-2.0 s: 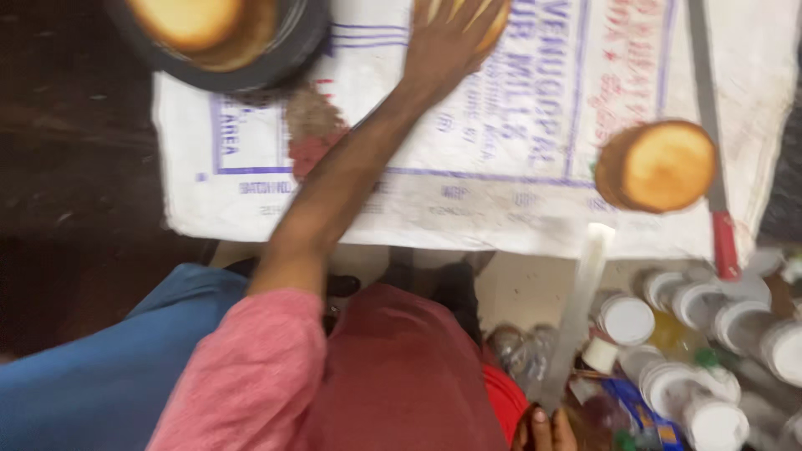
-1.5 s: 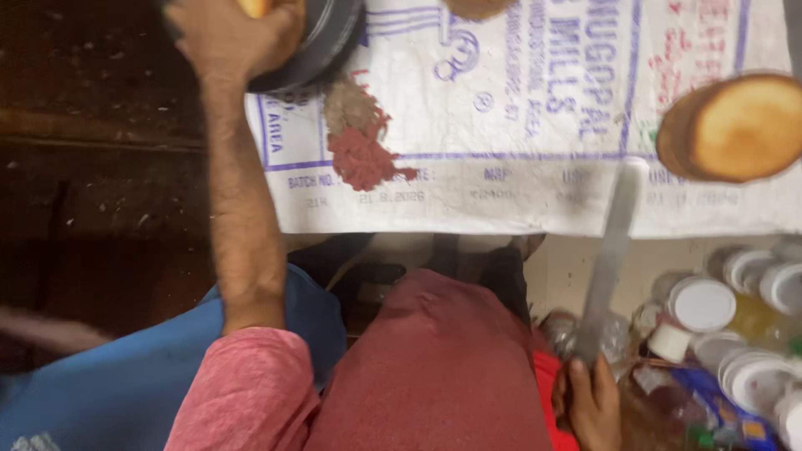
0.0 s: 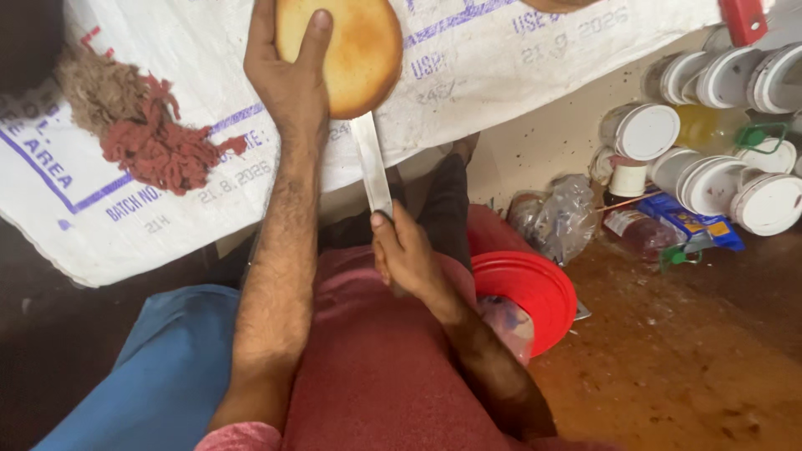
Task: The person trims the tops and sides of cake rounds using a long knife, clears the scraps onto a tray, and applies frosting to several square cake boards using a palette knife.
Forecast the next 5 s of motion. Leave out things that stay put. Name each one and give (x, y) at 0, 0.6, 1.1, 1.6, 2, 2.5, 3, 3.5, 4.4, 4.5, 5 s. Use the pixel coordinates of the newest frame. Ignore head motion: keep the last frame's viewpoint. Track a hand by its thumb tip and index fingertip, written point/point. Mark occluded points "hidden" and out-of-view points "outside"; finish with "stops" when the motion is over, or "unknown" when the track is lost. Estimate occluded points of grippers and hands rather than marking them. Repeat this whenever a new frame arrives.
long knife with dark handle: (373, 169) (351, 137) (286, 86) outside outside outside outside outside hidden hidden hidden
round golden cake stack: (341, 53) (358, 40) (365, 35) outside stops
left hand: (322, 15)/outside (334, 19)/outside (412, 81)/outside (475, 65)/outside outside outside outside outside outside outside outside
right hand: (371, 196)/(364, 199) (353, 181)/(360, 192) (347, 193)/(344, 161) (784, 58)/(770, 39) outside outside outside (773, 106)/(768, 95) outside outside outside

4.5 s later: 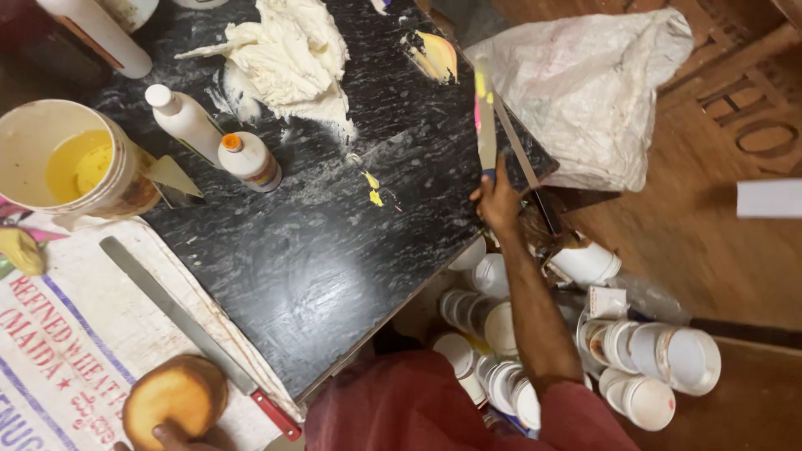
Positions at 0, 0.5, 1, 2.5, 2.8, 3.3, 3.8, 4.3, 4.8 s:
palette knife with blue handle: (486, 135) (449, 104) (415, 270) (432, 147) (456, 214) (444, 228) (435, 153) (397, 120) (464, 240)
left hand: (170, 419)/(127, 437) (167, 411)/(124, 429) (152, 416)/(112, 428) (167, 401)/(124, 418) (171, 406)/(129, 424) (166, 409)/(121, 426) (159, 396)/(115, 413) (170, 394)/(129, 406) (181, 403)/(144, 418)
right hand: (484, 179)/(499, 156) (468, 145)/(468, 129) (441, 325)/(439, 302) (444, 182)/(434, 180) (475, 251)/(464, 227) (454, 258)/(440, 235) (445, 189)/(445, 155) (404, 134)/(395, 108) (488, 275)/(484, 250)

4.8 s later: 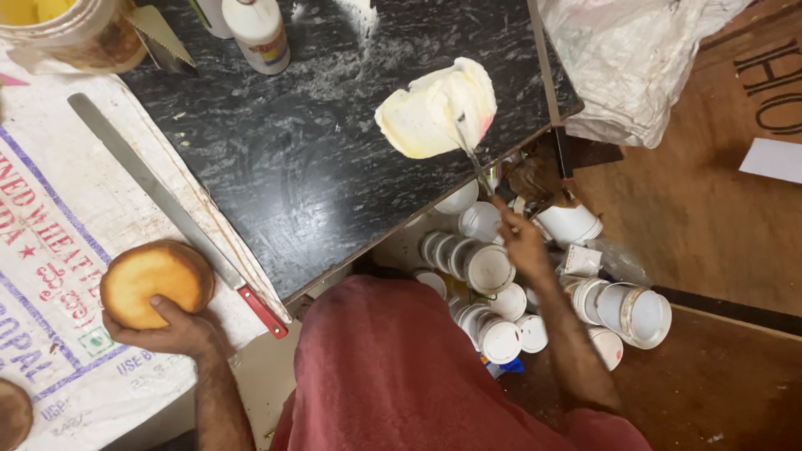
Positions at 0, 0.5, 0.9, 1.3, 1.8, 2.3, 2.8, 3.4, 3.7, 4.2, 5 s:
palette knife with blue handle: (480, 175) (512, 150) (498, 156) (459, 143) (529, 132) (463, 148) (394, 194) (463, 167) (434, 194) (566, 102) (417, 189)
left hand: (153, 293)/(109, 304) (156, 287)/(110, 295) (157, 284)/(109, 294) (155, 287)/(108, 297) (160, 283)/(117, 293) (163, 280)/(115, 290) (173, 281)/(127, 289) (174, 282)/(126, 293) (186, 277)/(143, 287) (206, 287)/(162, 300) (181, 278)/(129, 281)
right hand: (501, 214)/(502, 188) (495, 184)/(491, 158) (479, 190)/(478, 161) (467, 185)/(460, 155) (526, 173)/(524, 169) (461, 175)/(457, 158) (422, 211)/(421, 188) (463, 212)/(460, 173) (456, 229)/(449, 203) (570, 136)/(581, 113) (438, 224)/(442, 200)

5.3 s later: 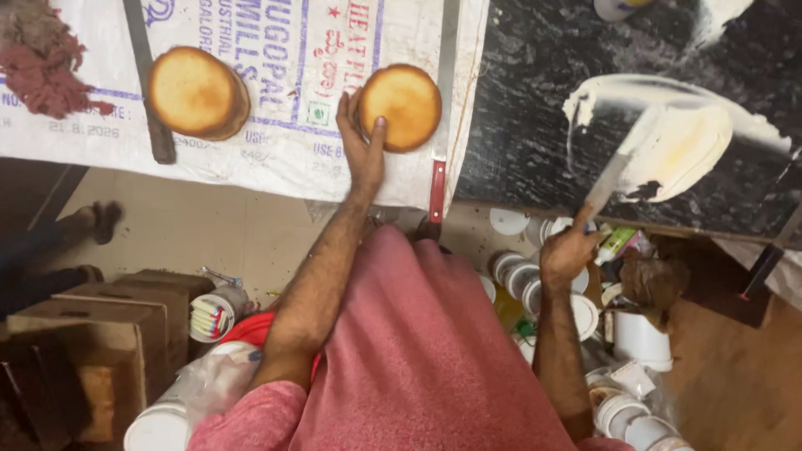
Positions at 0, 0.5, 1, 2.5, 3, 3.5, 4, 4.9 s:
smaller round golden cake stack: (399, 108) (399, 108) (389, 90) (317, 66) stops
pale round cake layer: hidden hidden hidden (406, 110) (415, 120) (410, 118) (410, 118) (401, 132)
long knife with red handle: (446, 88) (446, 88) (446, 88) (446, 88) (446, 88) (446, 88) (478, 114) (488, 110)
palette knife with blue handle: (605, 185) (600, 216) (623, 218) (551, 224) (556, 216) (577, 225) (581, 231) (567, 231)
left hand: (385, 119)/(349, 94) (475, 129)/(465, 72) (400, 111)/(339, 72) (428, 144)/(407, 64) (444, 197)/(425, 124) (447, 204)/(422, 145) (482, 218)/(478, 171) (439, 206)/(417, 134)
right hand: (574, 232)/(599, 202) (600, 257)/(591, 256) (612, 265)/(623, 243) (523, 274)/(535, 247) (525, 264)/(543, 235) (543, 273)/(560, 249) (548, 278)/(564, 254) (536, 273)/(554, 248)

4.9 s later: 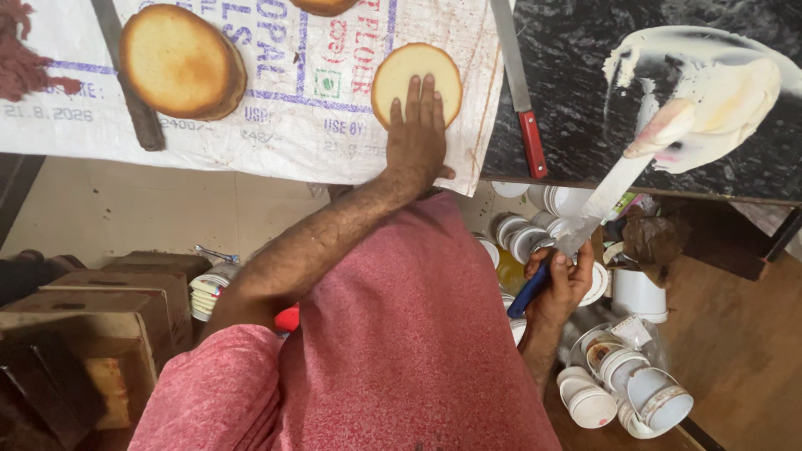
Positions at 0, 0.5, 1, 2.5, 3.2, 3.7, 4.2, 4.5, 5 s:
pale round cake layer: (417, 89) (419, 89) (420, 90) (411, 82) (411, 87) (411, 87) (409, 76) (407, 76) (406, 82)
palette knife with blue handle: (597, 209) (589, 204) (589, 202) (481, 175) (495, 192) (429, 150) (450, 134) (395, 139) (466, 146)
left hand: (454, 176)/(435, 92) (444, 195)/(426, 123) (450, 155)/(422, 66) (410, 175)/(401, 104) (403, 168)/(391, 96) (393, 138)/(348, 66) (391, 129)/(341, 59) (388, 129)/(333, 55) (388, 126)/(329, 49)
right hand: (560, 253)/(579, 226) (555, 251)/(571, 224) (556, 252)/(573, 226) (459, 240)/(479, 213) (477, 248)/(499, 215) (436, 210)/(446, 182) (461, 196)/(463, 160) (414, 199)/(416, 168) (457, 203)/(463, 170)

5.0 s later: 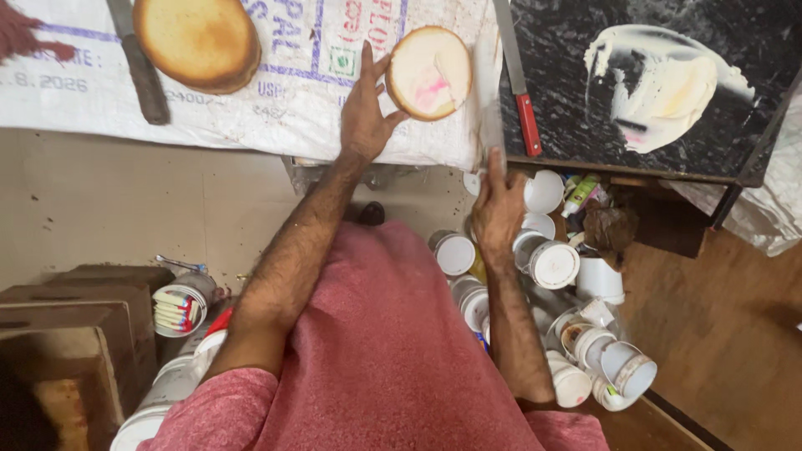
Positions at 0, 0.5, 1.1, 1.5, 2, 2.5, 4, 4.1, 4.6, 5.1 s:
pale round cake layer: (429, 73) (429, 69) (424, 69) (427, 76) (441, 89) (428, 68) (431, 84) stops
palette knife with blue handle: (491, 125) (453, 125) (464, 115) (483, 134) (577, 113) (576, 74) stops
left hand: (411, 114)/(363, 42) (413, 115)/(365, 42) (408, 117)/(356, 46) (414, 115)/(359, 46) (391, 103)/(365, 42) (371, 86)/(367, 30) (384, 109)/(376, 53) (383, 110)/(376, 54) (353, 68)/(336, 31) outside
right hand: (481, 180)/(486, 149) (460, 191)/(463, 162) (463, 175)/(467, 143) (481, 197)/(485, 170) (560, 158)/(572, 134) (481, 90)/(470, 53) (601, 179)/(633, 133) (602, 177)/(630, 131) (577, 97)/(584, 88) unknown

